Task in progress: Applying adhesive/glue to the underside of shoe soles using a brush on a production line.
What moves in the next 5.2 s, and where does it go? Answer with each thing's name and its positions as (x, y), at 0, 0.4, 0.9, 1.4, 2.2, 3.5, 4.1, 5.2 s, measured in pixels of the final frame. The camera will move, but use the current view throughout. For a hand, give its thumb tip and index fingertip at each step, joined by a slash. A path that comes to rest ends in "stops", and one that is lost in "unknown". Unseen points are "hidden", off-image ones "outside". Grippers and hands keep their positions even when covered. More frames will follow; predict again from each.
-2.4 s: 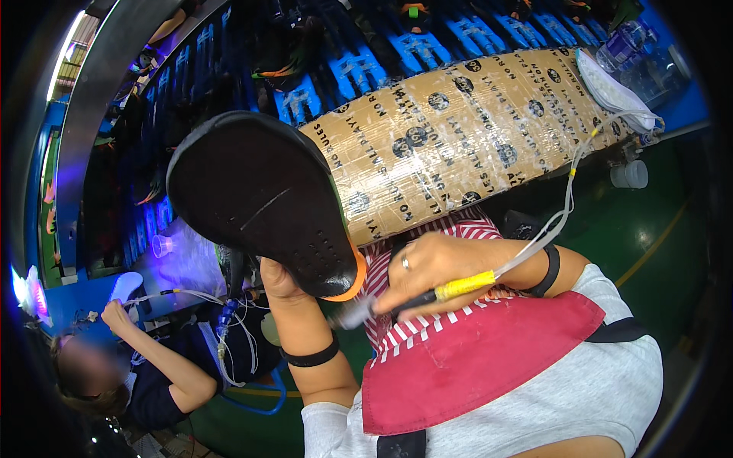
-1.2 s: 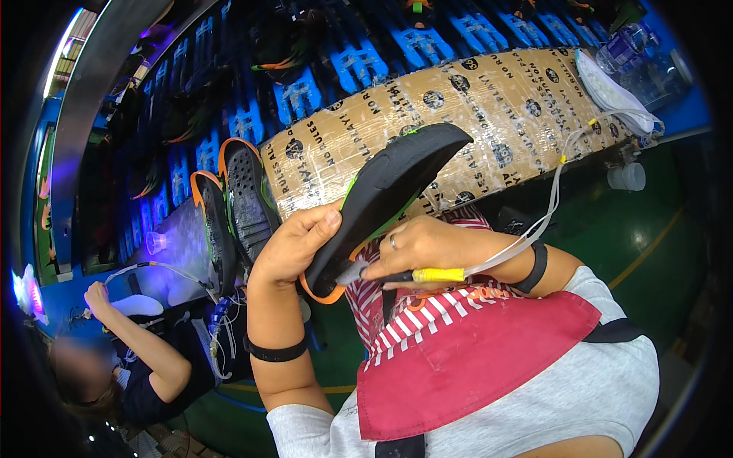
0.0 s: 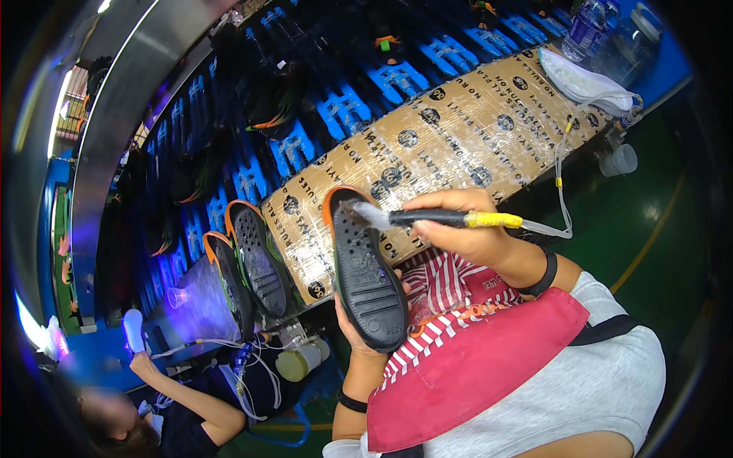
glue brush with black and yellow handle: (435, 216) (366, 244) (348, 258) (350, 251) (358, 282) (392, 329) (402, 323) (414, 320)
black sole with orange and green trim: (364, 269) (348, 262) hidden hidden (313, 245) (260, 256) (305, 230) (363, 270)
left hand: (334, 291)/(376, 265) (327, 292)/(354, 253) unknown
right hand: (420, 230)/(407, 208) (352, 249)/(346, 227) (334, 267)/(325, 245) (333, 258)/(323, 235) (349, 293)/(333, 276) (384, 342)/(356, 333) (402, 319)/(371, 321) (414, 316)/(388, 318)

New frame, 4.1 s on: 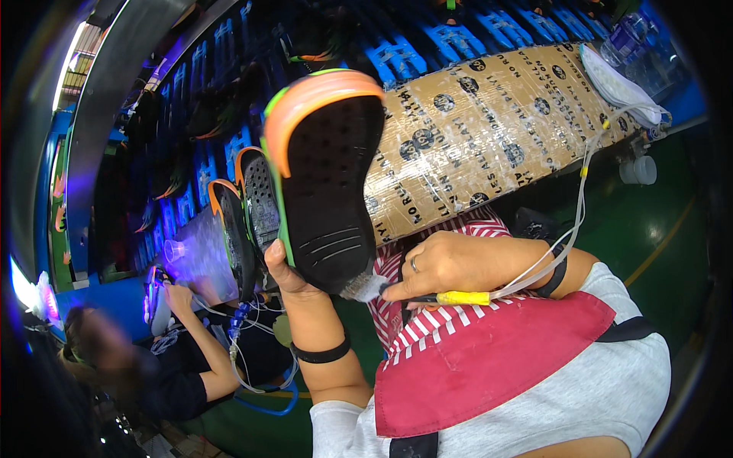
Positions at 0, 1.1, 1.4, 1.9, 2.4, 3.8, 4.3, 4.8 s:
glue brush with black and yellow handle: (421, 297) (434, 294) (433, 294) (461, 168) (473, 149) (486, 138) stops
black sole with orange and green trim: (324, 183) (384, 233) (378, 234) (386, 219) (335, 217) (320, 217) (317, 213) hidden
left hand: (265, 246)/(302, 190) (349, 212)/(369, 225) (344, 215)/(365, 221) (346, 219)/(371, 207) (324, 258)/(340, 226) (306, 264)/(335, 232) (293, 277)/(322, 234) unknown
right hand: (422, 292)/(388, 291) (434, 290)/(407, 289) (423, 298)/(402, 290) (435, 182)/(432, 164) (460, 163)/(451, 141) (483, 136)/(473, 127) stops

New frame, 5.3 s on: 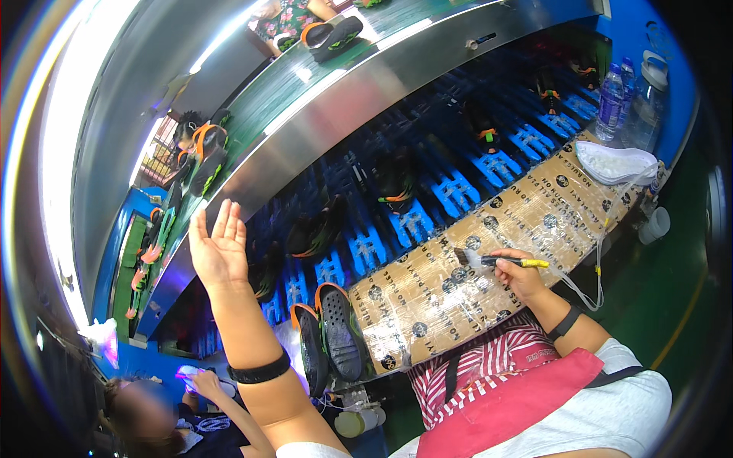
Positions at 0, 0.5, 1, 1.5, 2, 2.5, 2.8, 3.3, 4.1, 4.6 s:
glue brush with black and yellow handle: (502, 261) (505, 259) (512, 257) (512, 257) (510, 254) (505, 256) (510, 259) (508, 276) (435, 362) (436, 353)
black sole with orange and green trim: (160, 235) (160, 235) (160, 232) (161, 222) (157, 242) (361, 313) (412, 326) (418, 323) (415, 333) (399, 335)
left hand: (195, 215)/(203, 206) (169, 271)/(156, 274) (165, 261)/(137, 255) (161, 236)/(158, 247) (162, 278)/(154, 270) (363, 368)/(349, 349) (404, 354)/(410, 340) (409, 338)/(439, 322) (408, 353)/(433, 333) (392, 355)/(425, 334)
right hand: (499, 262)/(492, 255) (504, 259)/(496, 252) (512, 257)/(507, 253) (513, 256)/(508, 252) (512, 253)/(503, 246) (504, 255)/(495, 248) (506, 261)/(499, 251) (502, 282)/(493, 270) (428, 368)/(417, 358) (427, 357)/(417, 347)

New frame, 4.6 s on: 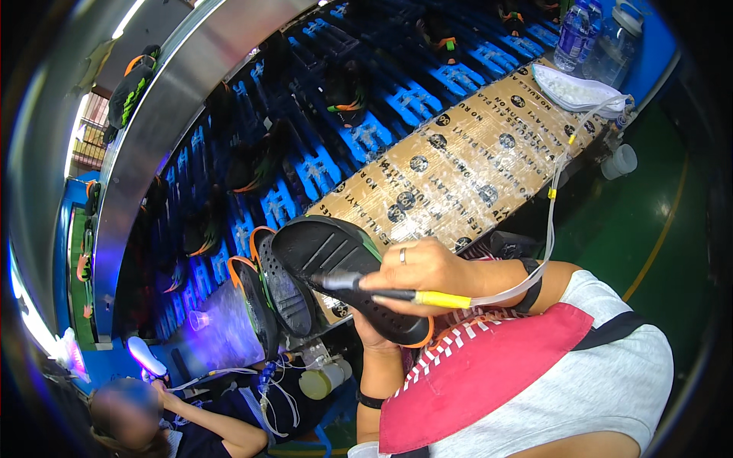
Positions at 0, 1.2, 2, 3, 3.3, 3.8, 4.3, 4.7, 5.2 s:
glue brush with black and yellow handle: (395, 293) (401, 323) (416, 338) (416, 332) (413, 320) (429, 248) (423, 248) (381, 240) (376, 254)
black sole with orange and green trim: (347, 275) (290, 291) (306, 272) (386, 265) (389, 261) (300, 279) (354, 275) (369, 275) (364, 277)
left hand: (343, 300)/(378, 271) (299, 316)/(317, 276) (300, 313)/(325, 275) (345, 285)/(365, 274) (350, 278)/(369, 269) (281, 308)/(286, 269) (331, 306)/(360, 271) (348, 315)/(381, 276) (346, 317)/(375, 275)
right hand: (385, 299)/(370, 288) (397, 339)/(375, 328) (411, 350)/(389, 346) (413, 338)/(392, 337) (406, 327)/(388, 325) (421, 266)/(406, 247) (409, 263)/(397, 249) (371, 243)/(367, 223) (361, 263)/(358, 243)

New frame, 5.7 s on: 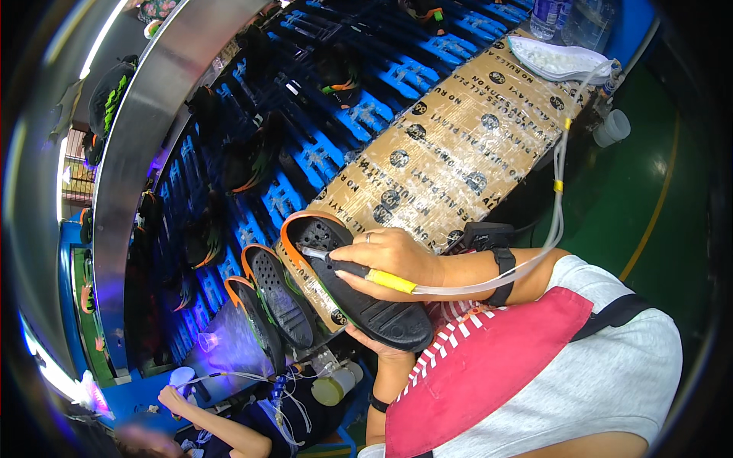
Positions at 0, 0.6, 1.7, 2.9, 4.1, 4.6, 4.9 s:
glue brush with black and yellow handle: (357, 269) (366, 332) (398, 338) (420, 339) (409, 256) (406, 253) (423, 177)
black sole with orange and green trim: (355, 284) (324, 272) (280, 296) (383, 275) (380, 272) (335, 278) (332, 289)
left hand: (343, 330)/(356, 282) (330, 319)/(346, 275) (290, 339)/(301, 280) (324, 296)/(349, 272) (341, 296)/(362, 274) (317, 315)/(334, 279) (325, 332)/(351, 296)
right hand: (347, 278)/(336, 260) (368, 333)/(347, 324) (392, 359)/(368, 349) (418, 338)/(393, 342) (397, 274)/(390, 263) (398, 269)/(383, 253) (411, 191)/(402, 175)

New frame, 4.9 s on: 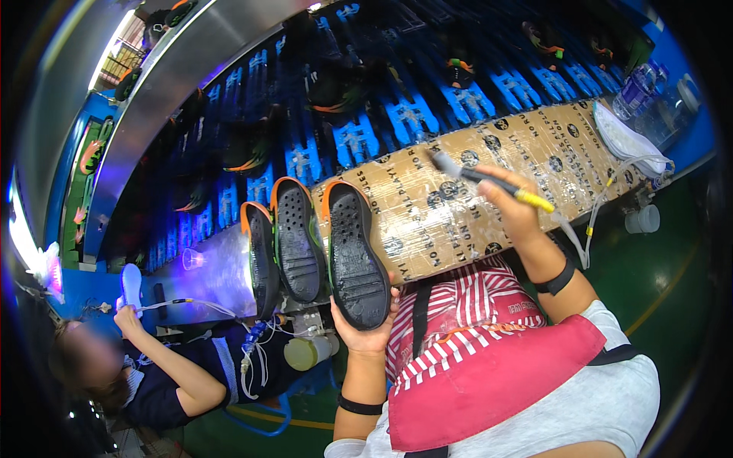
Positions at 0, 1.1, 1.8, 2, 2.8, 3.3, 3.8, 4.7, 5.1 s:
glue brush with black and yellow handle: (495, 182) (500, 167) (498, 169) (499, 168) (500, 171) (511, 175) (504, 167) (507, 158) (544, 164)
black sole with orange and green trim: (355, 254) (327, 253) (150, 44) (158, 43) stops
black sole with orange and green trim: hidden (86, 139) (86, 139) (86, 139) (86, 139) (97, 133) (82, 157) (393, 226) (413, 231)
left hand: (330, 295)/(371, 268) (300, 317)/(320, 279) (103, 90)/(127, 86) (119, 88)/(134, 83) (111, 177)/(98, 185) (107, 158)/(81, 164) (80, 161)/(80, 170) (378, 278)/(362, 239) (390, 256)/(414, 245)
right hand: (480, 189)/(476, 173) (496, 167)/(491, 156) (495, 170)/(489, 160) (495, 167)/(488, 157) (498, 172)/(493, 163) (510, 177)/(506, 170) (504, 167)/(500, 158) (504, 156)/(498, 147) (540, 162)/(537, 152)

